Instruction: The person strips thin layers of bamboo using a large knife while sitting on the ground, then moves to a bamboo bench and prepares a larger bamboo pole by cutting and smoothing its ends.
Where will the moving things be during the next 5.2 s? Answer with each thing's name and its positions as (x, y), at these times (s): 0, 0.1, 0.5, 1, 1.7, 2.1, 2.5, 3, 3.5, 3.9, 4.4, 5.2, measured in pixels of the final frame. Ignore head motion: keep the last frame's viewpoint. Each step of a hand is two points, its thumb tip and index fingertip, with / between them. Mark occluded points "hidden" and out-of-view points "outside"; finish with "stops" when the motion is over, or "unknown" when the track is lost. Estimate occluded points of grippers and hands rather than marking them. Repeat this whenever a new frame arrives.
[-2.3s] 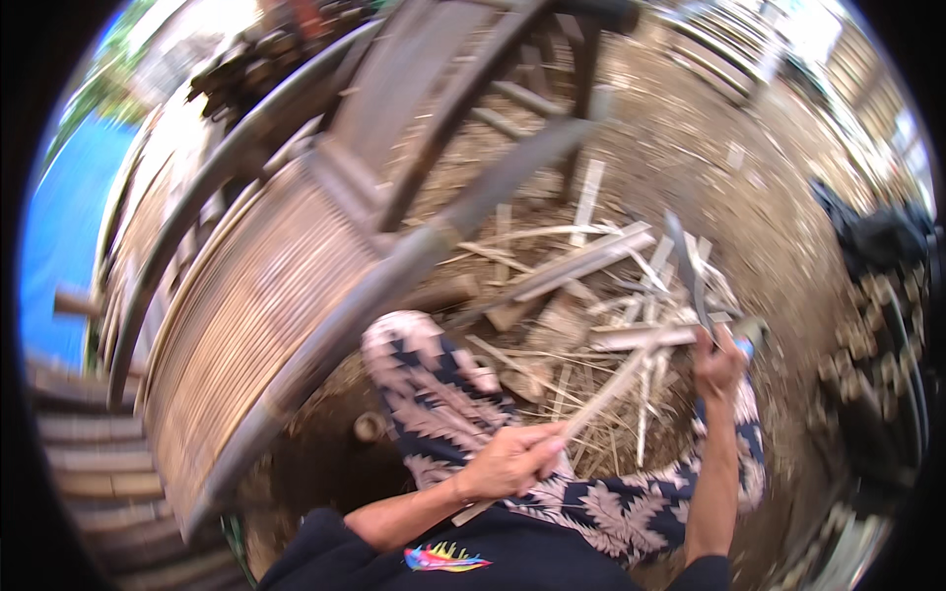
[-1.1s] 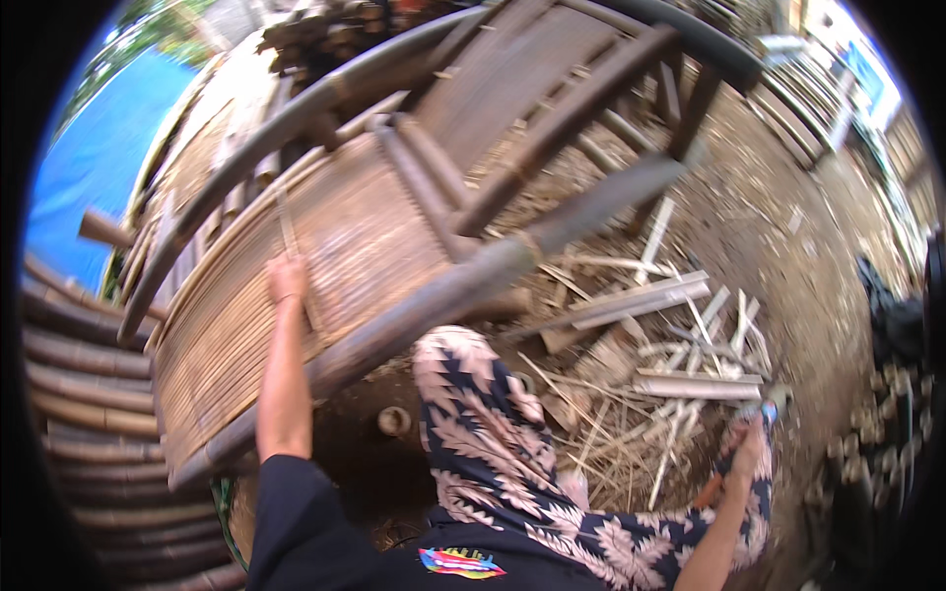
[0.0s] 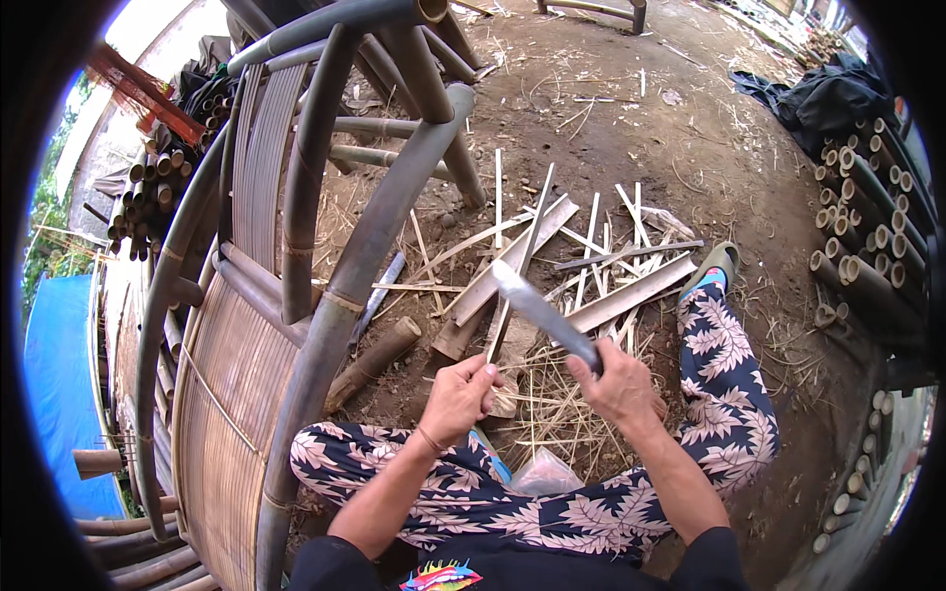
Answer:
large knife with wooden handle: (550, 321) (522, 358) (592, 276) (561, 310) (619, 235) (525, 363) (593, 275) (679, 227) (560, 298) (689, 251) (605, 278) (551, 302)
thin bamboo strip with dark skin: (517, 281) (532, 287) (553, 349) (532, 316) (553, 369) (550, 308) (556, 363) (517, 400) (560, 319) (563, 396) (468, 391) (539, 336)
left hand: (494, 364)/(502, 382) (509, 380)/(517, 396) (506, 456)/(514, 440) (506, 395)/(517, 370) (487, 484)/(503, 457) (511, 366)/(541, 348) (505, 442)/(533, 418) (460, 478)/(489, 460) (534, 397)/(548, 373) (496, 498)/(512, 472) (548, 356)/(534, 328) (506, 421)/(516, 400)
right hand: (571, 359)/(596, 364) (544, 386)/(576, 381) (609, 312)/(636, 328) (590, 361)/(614, 367) (637, 284)/(659, 302) (547, 402)/(590, 380) (611, 314)/(644, 320) (696, 269)/(701, 293) (582, 345)/(619, 340) (682, 242)/(692, 265) (569, 300)/(569, 325) (573, 337)/(615, 338)

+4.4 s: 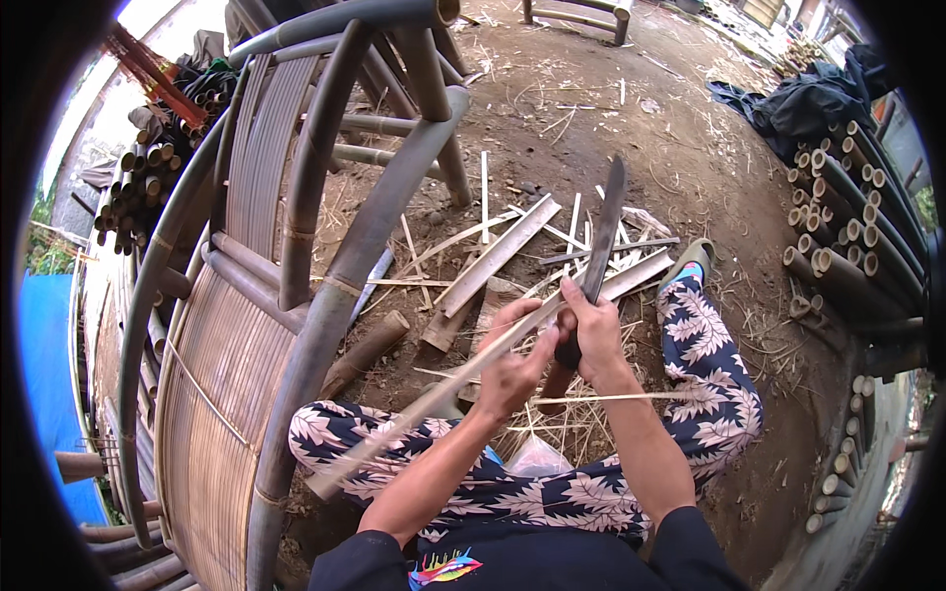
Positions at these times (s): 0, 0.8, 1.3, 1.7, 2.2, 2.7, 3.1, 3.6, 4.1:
large knife with wooden handle: (599, 259) (547, 284) (588, 242) (607, 227) (519, 335) (579, 229) (494, 351) (562, 277) (642, 296)
thin bamboo strip with dark skin: (466, 374) (534, 319) (500, 345) (552, 366) (513, 302) (531, 368) (498, 313) (509, 383) (210, 412)
left hand: (549, 330)/(535, 304) (509, 396)/(517, 377) (482, 402)/(500, 401) (521, 427)/(533, 438) (497, 355)/(514, 357) (487, 459)/(505, 443) (484, 383)/(490, 368) (476, 462)/(482, 441) (150, 429)/(152, 425)
right hand: (566, 279)/(566, 303) (570, 315)/(606, 319) (612, 284)/(635, 293) (628, 275)/(644, 295) (546, 373)/(575, 365) (601, 276)/(619, 297) (520, 382)/(558, 368) (583, 303)/(613, 316) (634, 264)/(636, 294)

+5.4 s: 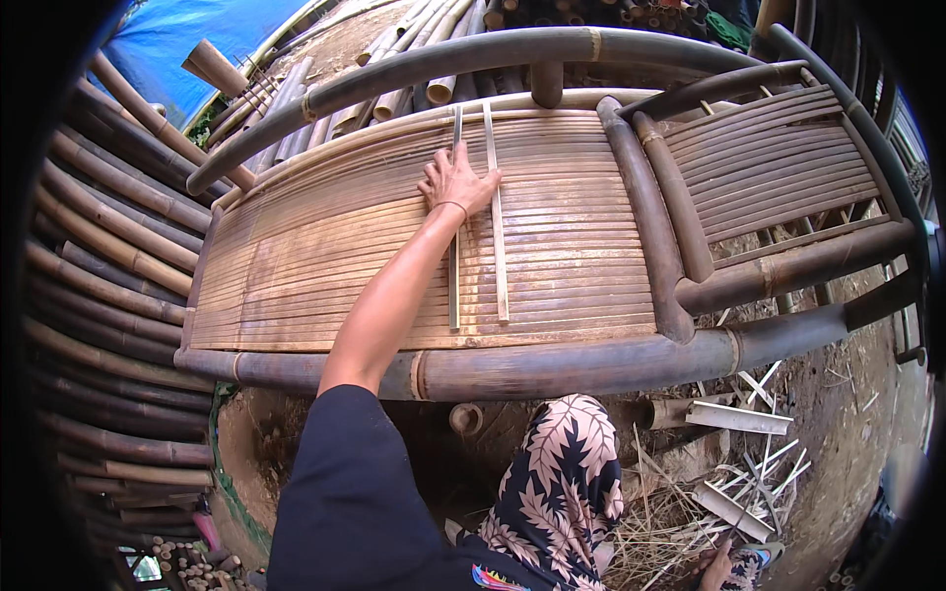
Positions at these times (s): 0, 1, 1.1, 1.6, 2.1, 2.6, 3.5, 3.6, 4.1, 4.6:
large knife with wooden handle: (727, 544) (736, 552) (737, 552) (740, 567) (758, 544) outside (744, 564) (744, 564) (753, 571) (743, 568)
wide split bamboo section: (739, 418) (739, 418) (739, 418) (747, 433) (765, 511) (754, 529) (724, 544) (723, 545) (732, 558) (744, 544)
left hand: (495, 167)/(459, 150) (730, 412)/(747, 388) (721, 431)/(738, 407) (713, 441)/(705, 435) (783, 531)/(797, 499) (767, 535)/(776, 524) (717, 563)/(739, 559) (717, 563)/(739, 559) (811, 566)/(826, 552) (790, 562)/(786, 540)
right hand: (728, 542)/(714, 548) (713, 560)/(709, 557) (713, 562)/(711, 556) (729, 571)/(737, 553) (716, 557)/(743, 535) outside outside outside outside (729, 584)/(724, 578)

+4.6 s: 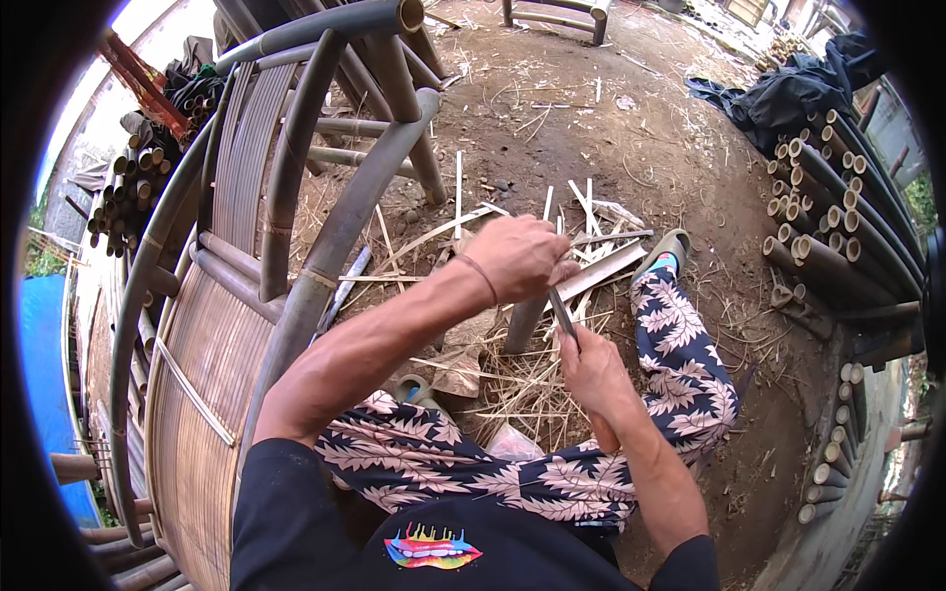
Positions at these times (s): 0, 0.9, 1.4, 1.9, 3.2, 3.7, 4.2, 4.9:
large knife with wooden handle: (563, 315) (568, 378) (589, 319) (476, 282) (506, 271) (482, 301) (504, 353) (518, 288)
wide split bamboo section: (529, 307) (511, 292) stops
narrow bamboo strip with dark skin: hidden (539, 240) (441, 272) (456, 281) (463, 268) (458, 247) (420, 250) (469, 316)
narrow dark bamboo strip: hidden hidden hidden hidden hidden (444, 272) (397, 287) (376, 280)
left hand: (576, 255)/(541, 257) (533, 182)/(531, 187) (433, 238)/(433, 218) (449, 272)/(443, 242) (544, 201)/(490, 214) (482, 195)/(452, 208) (371, 216)/(367, 218) (457, 381)/(468, 373)
right hand: (570, 338)/(568, 339) (571, 398)/(573, 411) (590, 356)/(576, 357) (507, 368)/(508, 333) (525, 310)/(528, 310) (510, 337)/(520, 338) (516, 374)/(522, 383) (544, 333)/(560, 319)

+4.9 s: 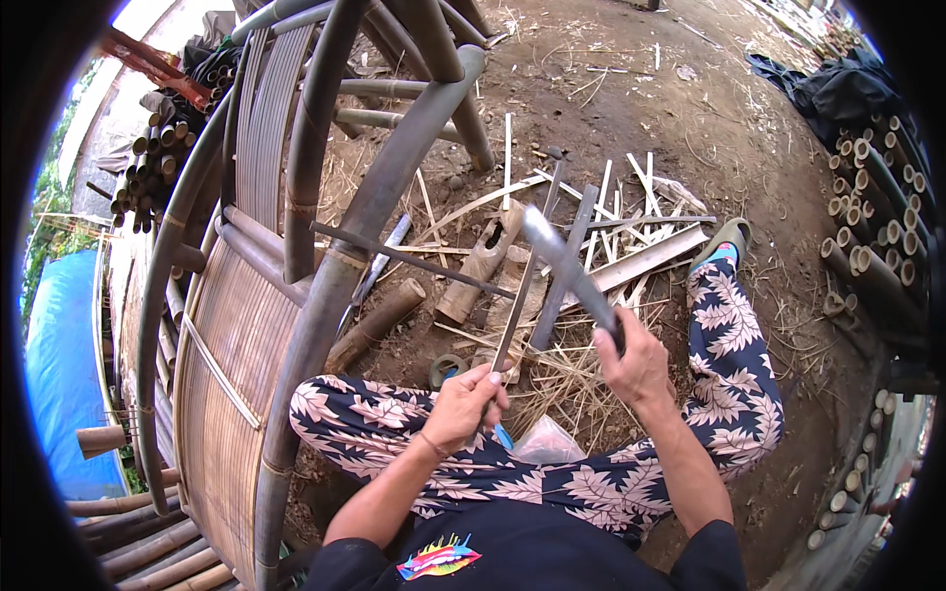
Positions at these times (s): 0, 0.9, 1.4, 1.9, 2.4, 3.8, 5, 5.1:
large knife with wooden handle: (575, 276) (636, 261) (529, 319) (678, 217) (603, 261) (566, 296) (557, 305) (524, 337)
narrow bamboo strip with dark skin: (517, 303) (518, 341) (529, 317) (516, 379) (566, 346) (427, 385) (515, 384) (518, 382)
left hand: (498, 376)/(511, 365) (472, 440)/(487, 426) (504, 388)/(515, 372) (449, 475)/(473, 464) (514, 408)/(541, 388) (498, 365)/(484, 352) (470, 466)/(481, 454) (469, 467)/(479, 456)
right hand: (600, 333)/(618, 315) (634, 291)/(651, 309) (555, 364)/(587, 365) (671, 263)/(679, 291) (610, 318)/(636, 328) (555, 337)/(556, 357) (575, 344)/(605, 348) (557, 375)/(587, 366)

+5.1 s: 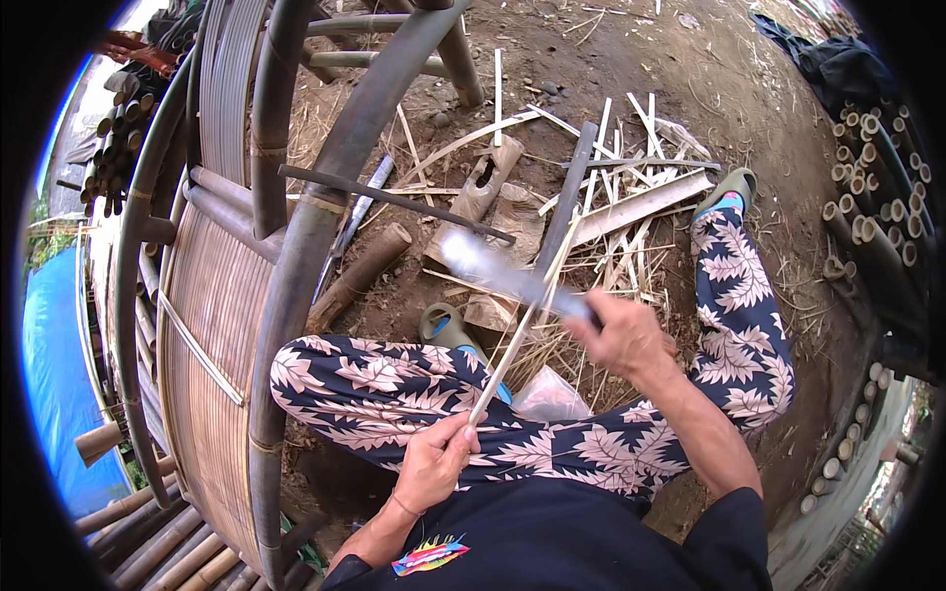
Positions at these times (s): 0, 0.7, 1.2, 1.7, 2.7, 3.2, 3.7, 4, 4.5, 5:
large knife with wooden handle: (525, 284) (587, 229) (681, 202) (559, 236) (532, 255) (725, 272) (699, 280) (685, 301) (663, 312) (567, 215)
narrow bamboo strip with dark skin: (520, 334) (539, 334) (520, 326) (533, 304) (519, 251) (104, 403) (165, 388) (169, 361) stops
narrow dark bamboo strip: (396, 201) (396, 201) (396, 201) (396, 201) (396, 201) (396, 201) (396, 201) (396, 201) (404, 204) (522, 203)
left hand: (470, 432)/(481, 419) (495, 403)/(514, 409) (471, 392)/(494, 399) (515, 334)/(531, 324) (488, 346)/(492, 324) (207, 410)/(210, 382) (196, 354)/(203, 355) (192, 361)/(185, 371) (371, 192)/(375, 178) (483, 284)/(491, 275)
right hand: (565, 326)/(594, 315) (606, 272)/(636, 280) (670, 223)/(671, 246) (590, 296)/(613, 302) (572, 290)/(609, 285) (719, 210)/(711, 236) (687, 229)/(689, 260) (677, 252)/(674, 282) (655, 270)/(646, 293) (591, 276)/(613, 282)

